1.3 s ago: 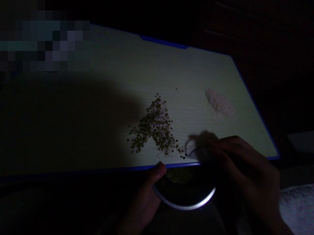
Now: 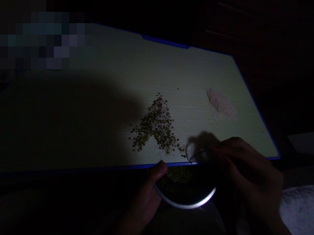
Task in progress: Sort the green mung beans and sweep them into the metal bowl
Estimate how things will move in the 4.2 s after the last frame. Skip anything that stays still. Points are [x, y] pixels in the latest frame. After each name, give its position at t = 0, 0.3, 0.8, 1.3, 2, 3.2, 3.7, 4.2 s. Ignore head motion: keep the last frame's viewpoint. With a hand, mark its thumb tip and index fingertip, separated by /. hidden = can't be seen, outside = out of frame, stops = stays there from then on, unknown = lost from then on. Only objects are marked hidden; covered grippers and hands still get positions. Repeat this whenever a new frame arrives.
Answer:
metal spoon: [198, 154] [196, 150] [192, 154] [190, 147] [188, 149] [183, 138] [187, 155] [188, 155]
right hand: [217, 158]/[213, 154] [213, 155]/[210, 152] [209, 156]/[203, 153] [208, 149]/[205, 147] [207, 156]/[203, 151] [204, 145]/[196, 140] [208, 157]/[203, 152] [208, 158]/[202, 153]

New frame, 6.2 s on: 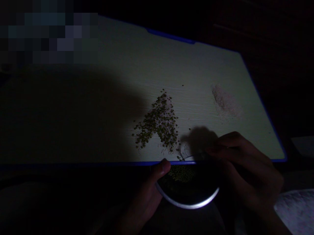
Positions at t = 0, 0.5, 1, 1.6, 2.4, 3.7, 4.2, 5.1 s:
metal spoon: [192, 156] [196, 157] [190, 155] [189, 150] [186, 153] [217, 117] [198, 139] [204, 144]
left hand: [166, 160]/[162, 142] [167, 159]/[165, 141] [165, 160]/[163, 140] [165, 161]/[160, 140] [164, 161]/[160, 142] [163, 161]/[158, 144] [164, 159]/[159, 143] [166, 161]/[162, 148]
right hand: [217, 160]/[208, 156] [220, 162]/[213, 159] [213, 159]/[206, 153] [212, 157]/[205, 151] [211, 162]/[201, 156] [232, 131]/[228, 123] [226, 145]/[216, 140] [227, 151]/[220, 148]

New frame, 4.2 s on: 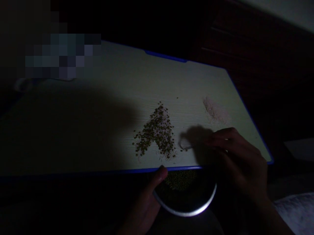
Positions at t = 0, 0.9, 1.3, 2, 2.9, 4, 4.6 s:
metal spoon: [192, 146] [198, 150] [197, 149] [195, 143] [201, 163] [190, 162] [205, 137]
metal bowl: [184, 191] [182, 191] [182, 191] [181, 192] [179, 191] [174, 189] [171, 186]
left hand: [162, 166]/[157, 151] [164, 168]/[160, 156] [165, 169]/[160, 157] [164, 169]/[161, 157] [164, 169]/[158, 155] [160, 170]/[157, 158] [152, 169]/[151, 157]
right hand: [216, 151]/[207, 147] [218, 156]/[211, 153] [217, 155]/[210, 152] [213, 151]/[207, 148] [219, 169]/[215, 168] [210, 171]/[204, 170] [221, 150]/[216, 144]

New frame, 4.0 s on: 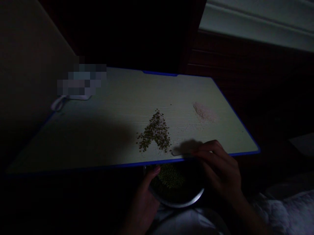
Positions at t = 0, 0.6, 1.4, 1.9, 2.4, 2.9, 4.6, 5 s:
metal spoon: [183, 153] [194, 133] [194, 115] [198, 120] [194, 110] [170, 97] [166, 103] [171, 120]
metal bowl: [175, 183] [172, 182] hidden hidden hidden [166, 172] [172, 179] [173, 178]
right hand: [200, 159]/[193, 157] [208, 142]/[202, 137] [204, 122]/[197, 118] [209, 123]/[202, 123] [200, 112]/[196, 112] [176, 91]/[175, 85] [174, 99]/[170, 100] [178, 116]/[174, 117]

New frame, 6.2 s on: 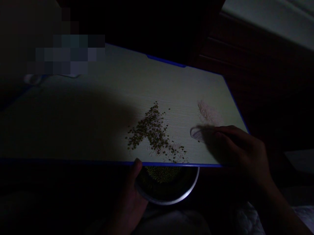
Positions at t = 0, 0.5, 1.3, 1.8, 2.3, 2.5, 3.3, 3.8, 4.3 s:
metal spoon: [200, 132] [197, 152] [195, 140] [187, 142] [198, 165] [194, 156] [200, 149] [198, 144] [198, 144]
metal bowl: [167, 183] [173, 186] [175, 188] stops
left hand: [141, 158]/[147, 151] [149, 163]/[151, 152] [154, 164]/[155, 153] [155, 163]/[153, 152] [156, 163]/[154, 151] [154, 164]/[156, 153] [154, 163]/[154, 152] [155, 162]/[154, 152] [156, 163]/[152, 151]
right hand: [218, 136]/[214, 134] [214, 151]/[208, 151] [209, 137]/[204, 136] [202, 138]/[198, 137] [216, 166]/[210, 162] [213, 160]/[207, 156] [219, 150]/[214, 149] [216, 148]/[212, 146] [217, 149]/[212, 147]

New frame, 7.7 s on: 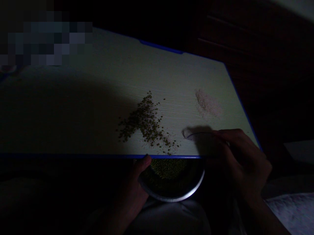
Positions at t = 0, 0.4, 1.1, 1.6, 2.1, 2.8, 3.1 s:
metal spoon: [197, 135] [189, 145] [190, 148] [187, 153] [202, 128] [192, 125] [189, 135]
left hand: [157, 172]/[151, 154] [156, 166]/[150, 156] [151, 158]/[154, 150] [151, 154]/[154, 144] [151, 154]/[150, 142] stops
right hand: [216, 143]/[211, 139] [212, 147]/[206, 145] [212, 148]/[203, 147] [210, 155]/[204, 151] [220, 141]/[216, 136] [212, 131]/[205, 127] [208, 136]/[202, 135]

